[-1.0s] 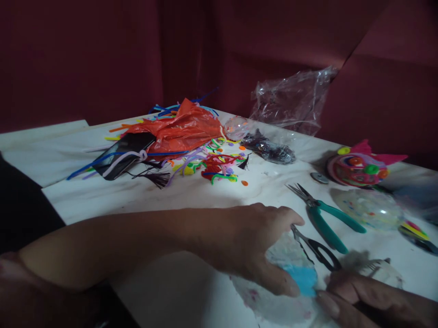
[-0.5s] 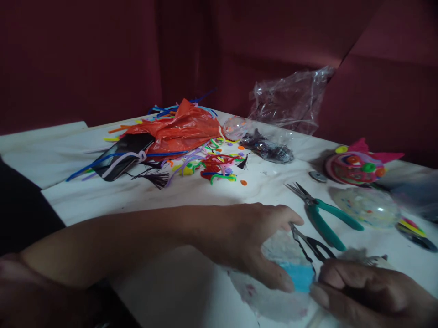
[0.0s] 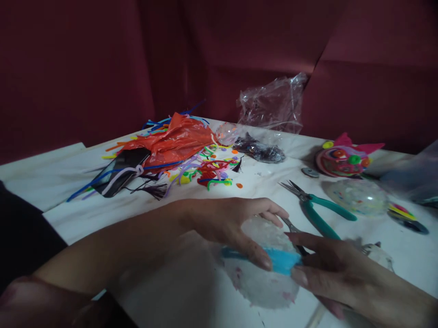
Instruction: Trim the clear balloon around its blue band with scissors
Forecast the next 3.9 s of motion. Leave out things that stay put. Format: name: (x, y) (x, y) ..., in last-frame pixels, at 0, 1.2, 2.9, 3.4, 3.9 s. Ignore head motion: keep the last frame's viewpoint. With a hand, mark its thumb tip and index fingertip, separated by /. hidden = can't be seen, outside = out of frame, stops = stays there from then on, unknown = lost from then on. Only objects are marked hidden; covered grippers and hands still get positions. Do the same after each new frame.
clear balloon with blue band: (262, 262) (248, 262) (251, 264) (251, 268) (244, 262)
light blue tape strip: (281, 261) (267, 253) (278, 295) (271, 268) (259, 253)
left hand: (271, 278)/(290, 217) (265, 279)/(283, 220) (258, 293)/(280, 227) (258, 287)/(276, 239) (243, 278)/(263, 236)
right hand: (296, 265)/(277, 243) (269, 259)/(265, 234) unknown

